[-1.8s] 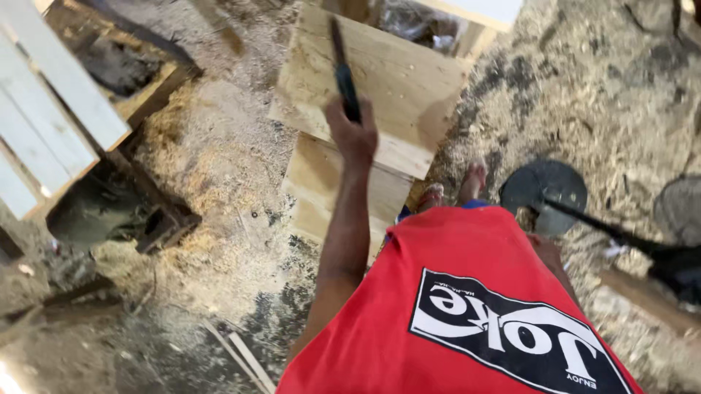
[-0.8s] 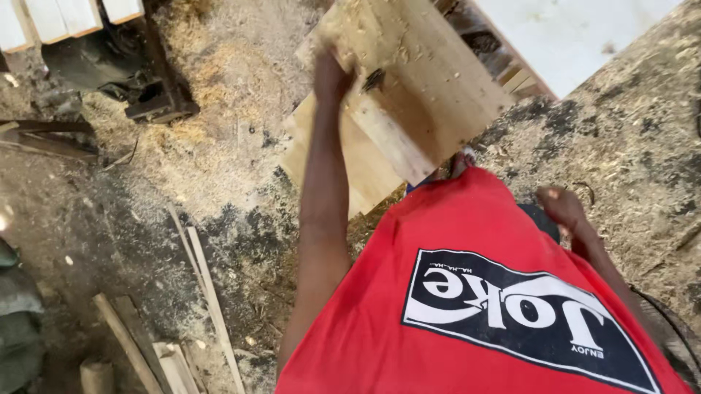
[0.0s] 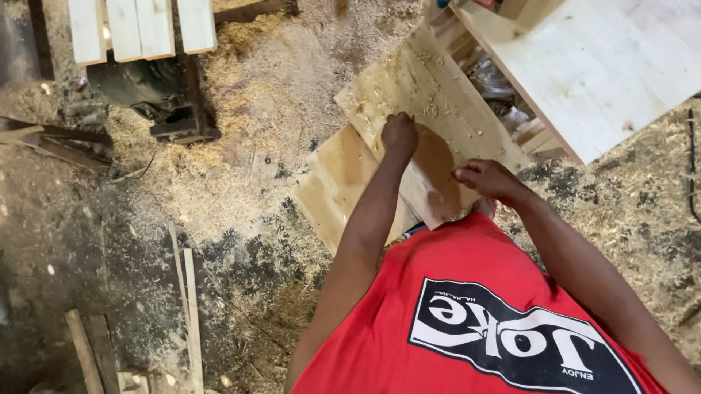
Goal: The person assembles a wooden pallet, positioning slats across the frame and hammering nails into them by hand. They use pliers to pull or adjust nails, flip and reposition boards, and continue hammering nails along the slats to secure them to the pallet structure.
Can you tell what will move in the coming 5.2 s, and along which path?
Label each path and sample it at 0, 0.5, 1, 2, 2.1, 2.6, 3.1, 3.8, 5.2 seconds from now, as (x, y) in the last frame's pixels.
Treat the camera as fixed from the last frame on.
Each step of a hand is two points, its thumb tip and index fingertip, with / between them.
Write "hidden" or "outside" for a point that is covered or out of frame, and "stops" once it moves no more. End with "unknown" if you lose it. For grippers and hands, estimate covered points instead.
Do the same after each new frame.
bunch of metal nails: (405, 137) (407, 146) (457, 167) outside outside outside outside outside outside
left hand: (420, 98)/(412, 102) (439, 115)/(437, 116) (472, 149)/(474, 133) outside outside outside outside outside outside
right hand: (423, 156)/(428, 168) (435, 85)/(406, 106) (438, 119)/(433, 131) outside outside outside outside outside outside

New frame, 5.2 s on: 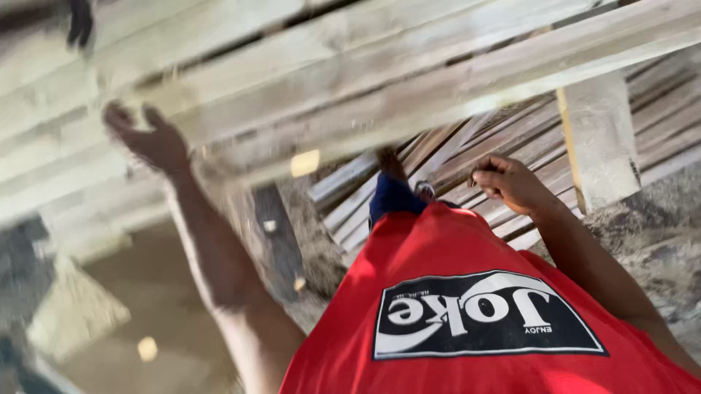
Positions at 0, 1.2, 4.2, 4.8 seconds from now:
bunch of metal nails: (474, 181) (548, 73) outside outside
claw hammer with brown handle: (80, 22) (145, 28) outside outside
left hand: (135, 101)/(112, 100) (167, 37)/(149, 26) outside outside
right hand: (477, 177)/(475, 178) (548, 73)/(543, 69) outside outside

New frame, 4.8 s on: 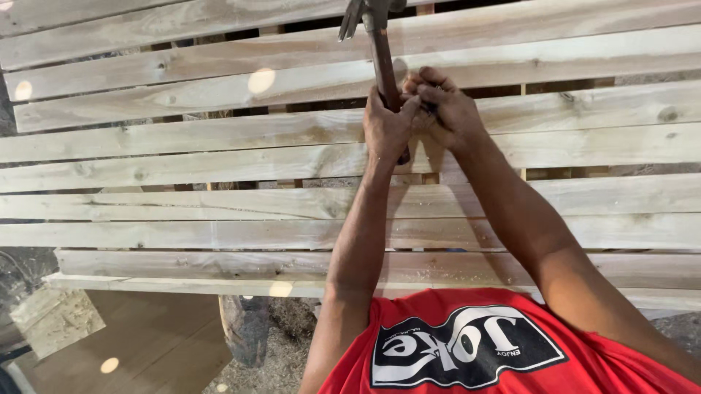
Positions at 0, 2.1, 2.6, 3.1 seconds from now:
bunch of metal nails: (425, 103) hidden hidden (467, 32)
claw hammer with brown handle: (386, 74) (381, 54) (400, 49) (385, 105)
left hand: (417, 99)/(394, 93) (398, 71)/(387, 73) (412, 60)/(395, 62) (409, 131)/(388, 127)

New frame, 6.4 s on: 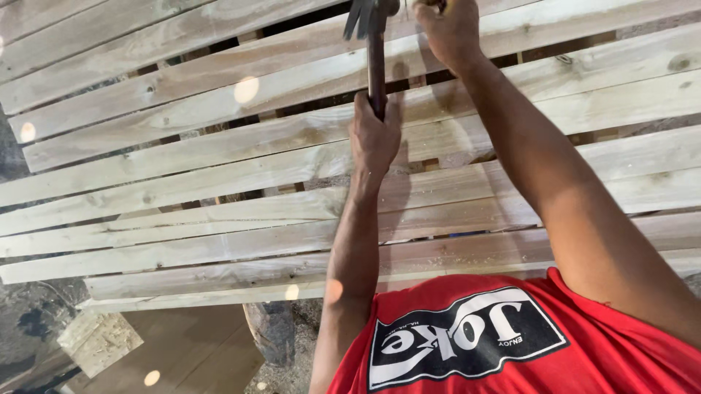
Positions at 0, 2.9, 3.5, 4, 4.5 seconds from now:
bunch of metal nails: (437, 5) hidden (444, 79) (456, 153) (428, 167)
claw hammer with brown handle: (376, 74) (388, 81) (382, 109) (419, 121) (378, 145)
left hand: (395, 98)/(380, 100) (402, 104)/(383, 108) (413, 132)/(389, 132) (437, 153)/(415, 136) (404, 174)/(385, 169)
right hand: (420, 7)/(423, 9) (403, 27)/(411, 20) (439, 45)/(431, 33) (456, 137)/(451, 121) (418, 174)/(419, 163)

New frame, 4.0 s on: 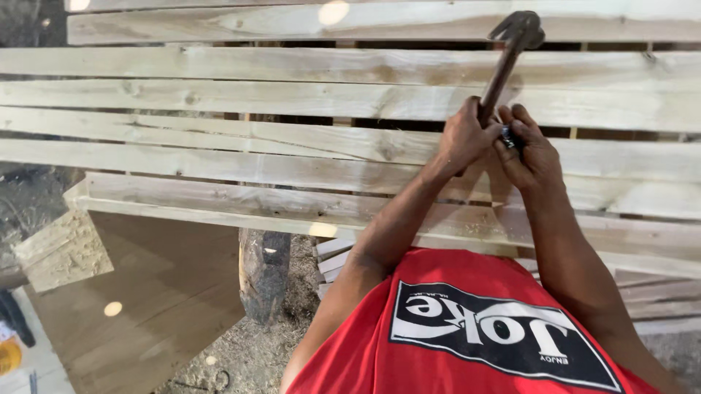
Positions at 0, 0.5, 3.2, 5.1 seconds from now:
bunch of metal nails: (510, 138) (486, 140) (529, 19) hidden
claw hammer with brown handle: (496, 88) (447, 104) (461, 74) (437, 112)
left hand: (507, 122)/(486, 105) (465, 138)/(445, 132) (473, 99)/(454, 101) (459, 136)/(442, 136)
right hand: (516, 121)/(514, 106) (475, 145)/(478, 136) (528, 19)/(529, 13) unknown

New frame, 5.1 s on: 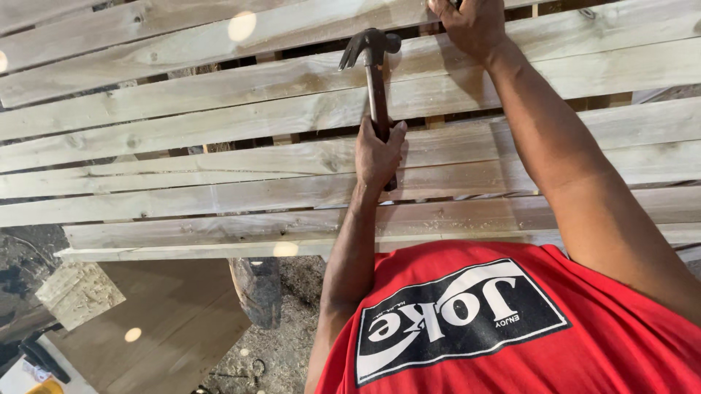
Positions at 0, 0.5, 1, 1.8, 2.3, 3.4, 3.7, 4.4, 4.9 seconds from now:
bunch of metal nails: hidden hidden hidden (447, 114) (455, 145) (457, 42) (457, 66) (458, 119) (460, 153)
claw hammer with brown handle: (378, 104) (387, 80) (404, 70) (416, 74) (400, 90) (394, 102) (415, 92) (422, 101) (442, 115)
left hand: (404, 126)/(389, 127) (406, 100)/(391, 101) (416, 85)/(398, 86) (437, 104)/(414, 92) (427, 119)/(407, 114) (408, 126)/(394, 129) (426, 117)/(408, 118) (451, 129)/(423, 116) (456, 153)/(436, 135)

